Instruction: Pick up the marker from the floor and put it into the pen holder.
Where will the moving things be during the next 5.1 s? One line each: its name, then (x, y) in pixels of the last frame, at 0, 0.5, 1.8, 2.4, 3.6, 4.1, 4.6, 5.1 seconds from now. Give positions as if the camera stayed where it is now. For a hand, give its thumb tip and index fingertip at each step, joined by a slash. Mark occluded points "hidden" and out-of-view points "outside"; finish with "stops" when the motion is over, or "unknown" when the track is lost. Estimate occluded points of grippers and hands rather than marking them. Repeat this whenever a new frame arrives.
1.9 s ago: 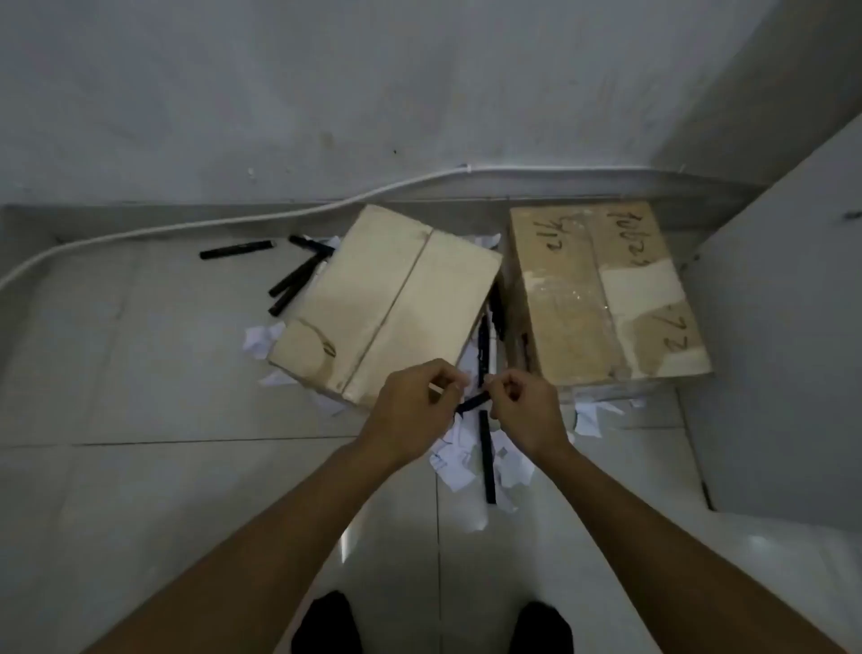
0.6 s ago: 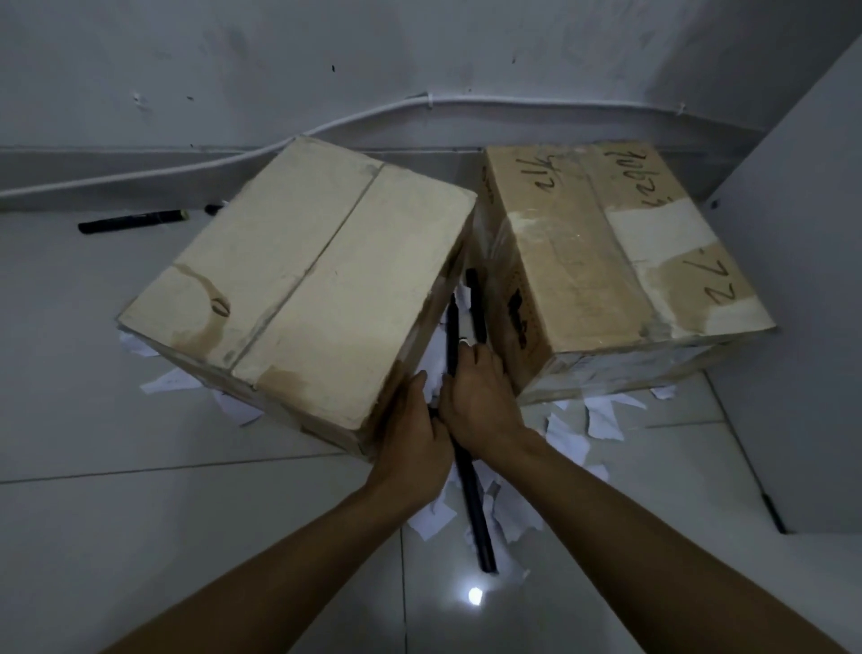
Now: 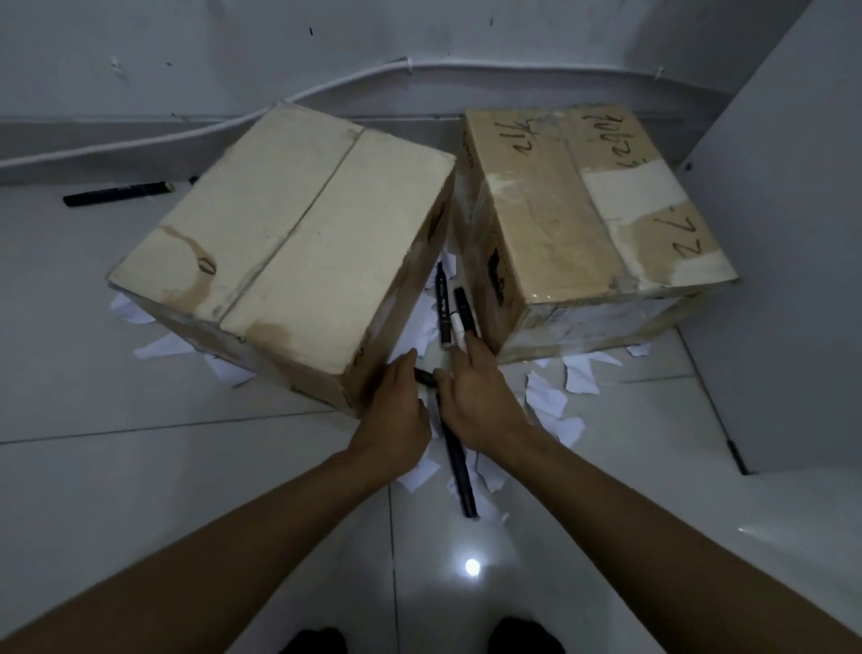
bunch of black markers: (451, 442) (444, 425) (454, 447) (471, 458) (445, 404) (449, 336) outside hidden
pair of markers, one white and one black: (453, 317) (453, 323) (473, 368) (543, 419) (518, 388) (521, 340) outside hidden
left hand: (419, 397)/(410, 349) (412, 423)/(421, 403) (419, 428)/(442, 422) (453, 483)/(474, 433) (483, 434)/(477, 429) (480, 357)/(472, 363) unknown
right hand: (444, 370)/(451, 362) (454, 377)/(462, 345) (473, 388)/(484, 386) (526, 431)/(532, 443) (498, 376)/(499, 396) (492, 329)/(498, 361) outside unknown

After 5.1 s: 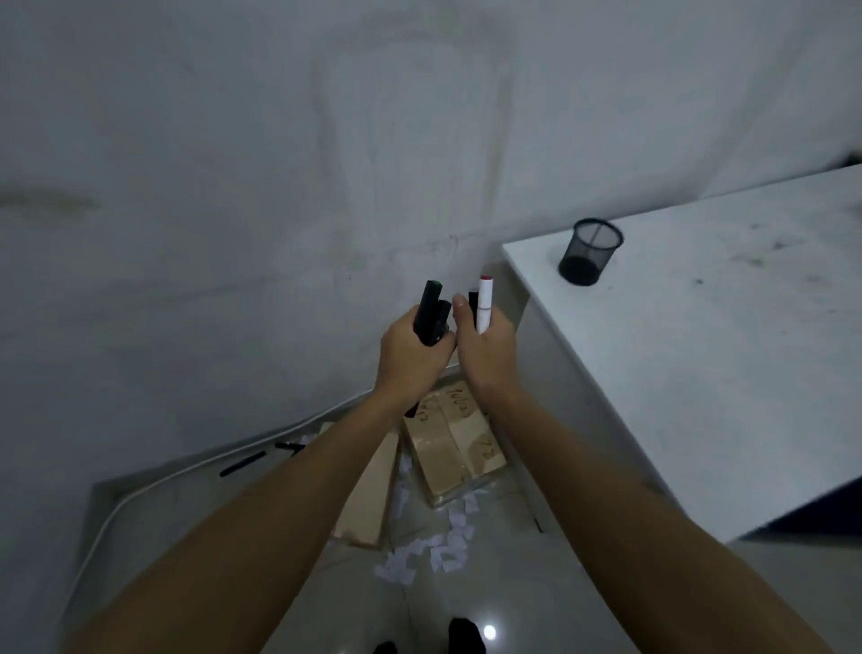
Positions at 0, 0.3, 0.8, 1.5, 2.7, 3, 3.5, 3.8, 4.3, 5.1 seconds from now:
bunch of black markers: (430, 322) (457, 287) (523, 267) (561, 238) (580, 201) (597, 236) (597, 236) (597, 236) (597, 236) hidden
pair of markers, one white and one black: (481, 313) (533, 274) (617, 257) (653, 187) (614, 235) (614, 235) (614, 235) (614, 235) (614, 235) hidden
left hand: (454, 329)/(446, 328) (487, 287)/(478, 285) (563, 251)/(551, 249) (595, 216)/(598, 211) (620, 165)/(612, 170) (618, 173)/(608, 178) (597, 191)/(597, 199) (583, 219)/(582, 225) (484, 306)/(485, 319) (110, 635)/(136, 612)
right hand: (459, 298)/(456, 318) (508, 253)/(509, 284) (597, 228)/(582, 256) (640, 165)/(637, 193) (653, 175)/(636, 185) (649, 173)/(638, 181) (642, 189)/(631, 205) (626, 211)/(616, 228) (537, 268)/(529, 283) (174, 546)/(164, 566)

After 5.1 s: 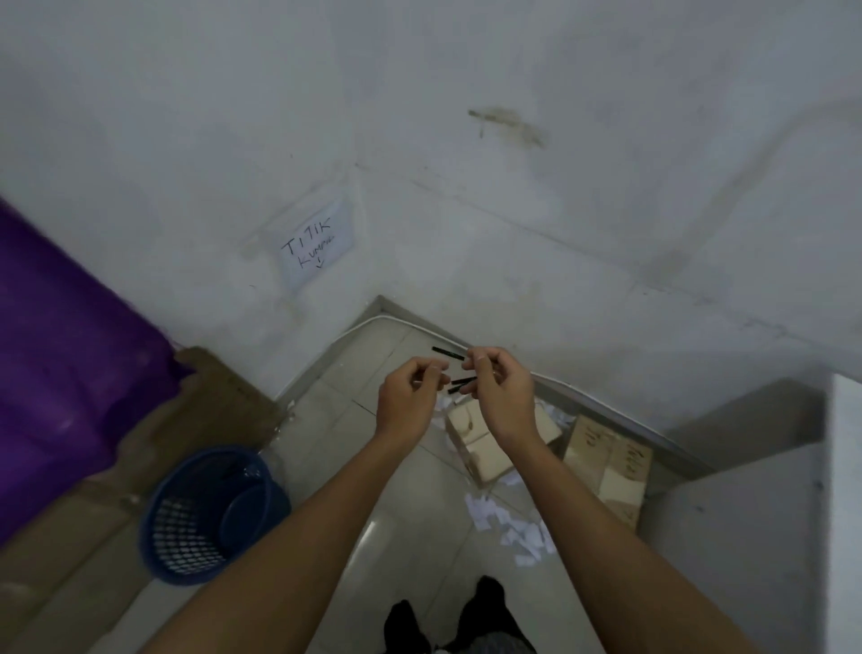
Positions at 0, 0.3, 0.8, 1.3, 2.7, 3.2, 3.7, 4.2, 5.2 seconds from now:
bunch of black markers, one with a lime tip: (448, 353) (448, 353) (448, 353) (448, 353) (448, 353) (449, 365) (447, 367) (444, 369) (432, 369)
left hand: (433, 364)/(447, 366) (420, 312)/(426, 316) (425, 288)/(432, 286) (436, 363)/(442, 363) (448, 364)/(451, 348) (450, 371)/(446, 363) (450, 381)/(446, 364) (441, 375)/(440, 367) (436, 374)/(435, 365)
right hand: (480, 354)/(468, 358) (453, 304)/(445, 310) (466, 284)/(460, 290) (448, 366)/(448, 367) (456, 376)/(474, 371) (453, 375)/(473, 374) (458, 378)/(473, 375) (441, 380)/(461, 380) (436, 379)/(456, 376)

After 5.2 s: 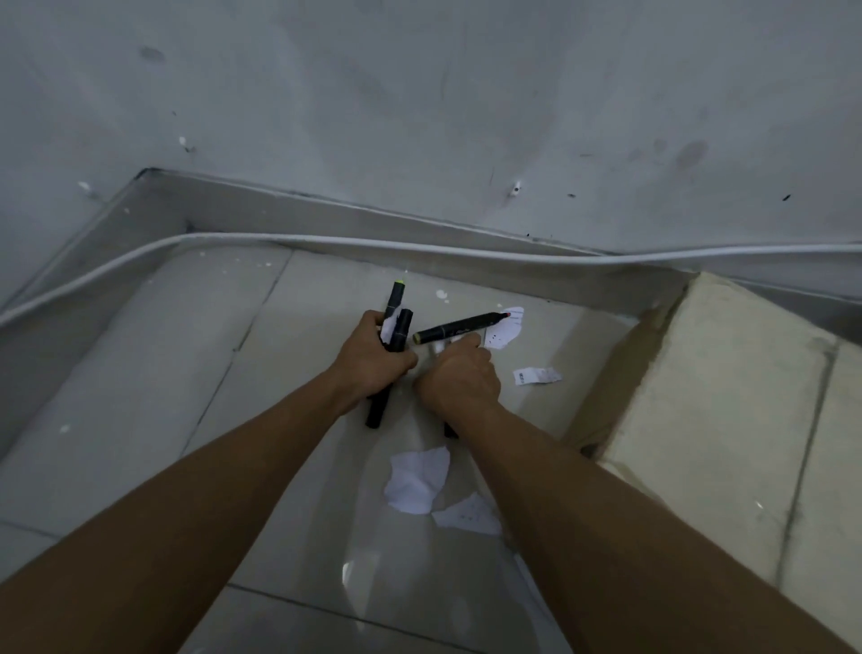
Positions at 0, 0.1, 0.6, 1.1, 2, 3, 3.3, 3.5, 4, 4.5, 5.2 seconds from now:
bunch of black markers, one with a lime tip: (391, 344) (391, 348) (385, 319) (380, 318) (400, 233) hidden hidden hidden hidden hidden hidden
bunch of white and black markers: (448, 367) (454, 362) (451, 315) (442, 302) (509, 234) hidden hidden hidden hidden hidden hidden
left hand: (412, 356)/(398, 330) (416, 363)/(397, 333) (397, 334)/(376, 320) (384, 333)/(362, 311) (424, 222)/(402, 269) unknown
right hand: (414, 371)/(468, 344) (416, 369)/(470, 352) (446, 334)/(459, 292) (435, 317)/(456, 299) (471, 241)/(498, 235) unknown

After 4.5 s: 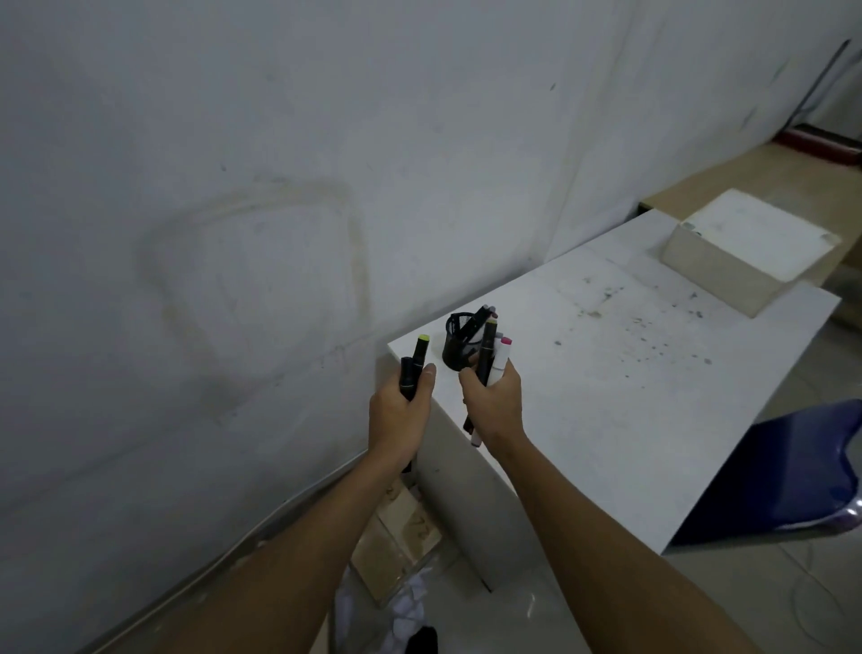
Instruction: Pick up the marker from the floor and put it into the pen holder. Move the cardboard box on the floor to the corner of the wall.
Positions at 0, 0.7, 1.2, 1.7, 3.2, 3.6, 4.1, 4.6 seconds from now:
bunch of black markers, one with a lime tip: (412, 373) (432, 296) (435, 288) (432, 285) (471, 297) (461, 309) stops
bunch of white and black markers: (489, 369) (497, 276) (483, 279) (473, 315) (478, 308) (476, 318) stops
left hand: (430, 365)/(431, 386) (445, 285)/(445, 295) (446, 276)/(445, 282) (442, 274)/(445, 281) (481, 308)/(461, 285) (473, 319)/(451, 297) (403, 365)/(406, 361) (268, 564)/(277, 553)
right hand: (464, 371)/(465, 362) (479, 272)/(481, 275) (461, 276)/(470, 272) (480, 283)/(480, 277) (489, 302)/(480, 286) (491, 296)/(483, 293) (432, 354)/(423, 351) (314, 501)/(304, 501)

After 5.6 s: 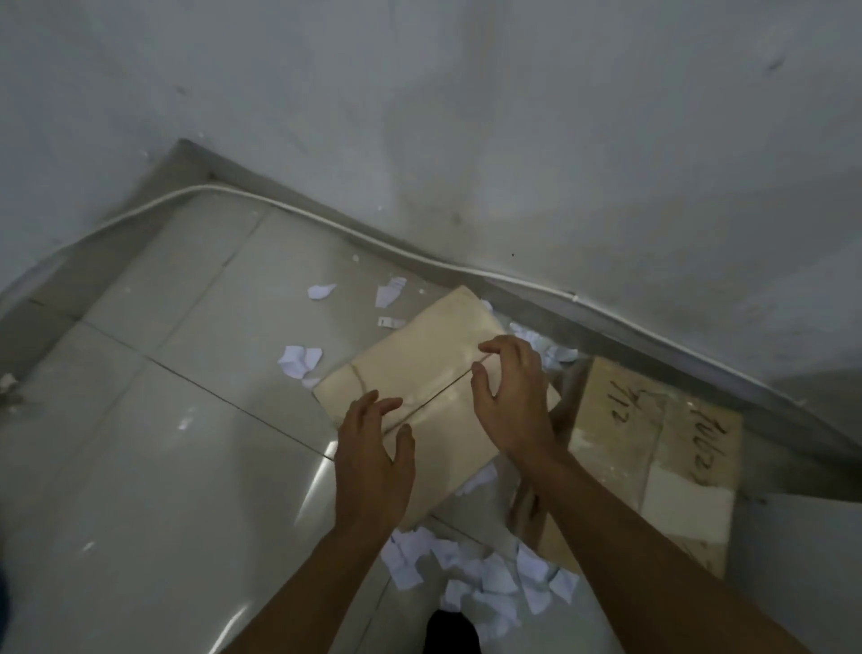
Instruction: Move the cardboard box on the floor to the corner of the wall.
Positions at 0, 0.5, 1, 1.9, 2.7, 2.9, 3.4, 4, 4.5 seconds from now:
pale cardboard box with a stain: (434, 402) (429, 403) (365, 404) (166, 292) (187, 248) (185, 247) (198, 230) (205, 237) (205, 237)
left hand: (405, 424)/(399, 402) (410, 431)/(365, 403) (325, 455)/(268, 423) (88, 328)/(46, 314) (153, 301)/(117, 284) (168, 322)/(129, 291) (191, 295)/(147, 270) (186, 288)/(202, 289) (409, 345)/(421, 347)
right hand: (479, 365)/(480, 350) (480, 372)/(508, 351) (413, 358)/(446, 320) (167, 242)/(185, 210) (195, 238)/(218, 207) (189, 259)/(225, 230) (194, 241)/(233, 210) (234, 261)/(235, 267) (453, 344)/(450, 348)

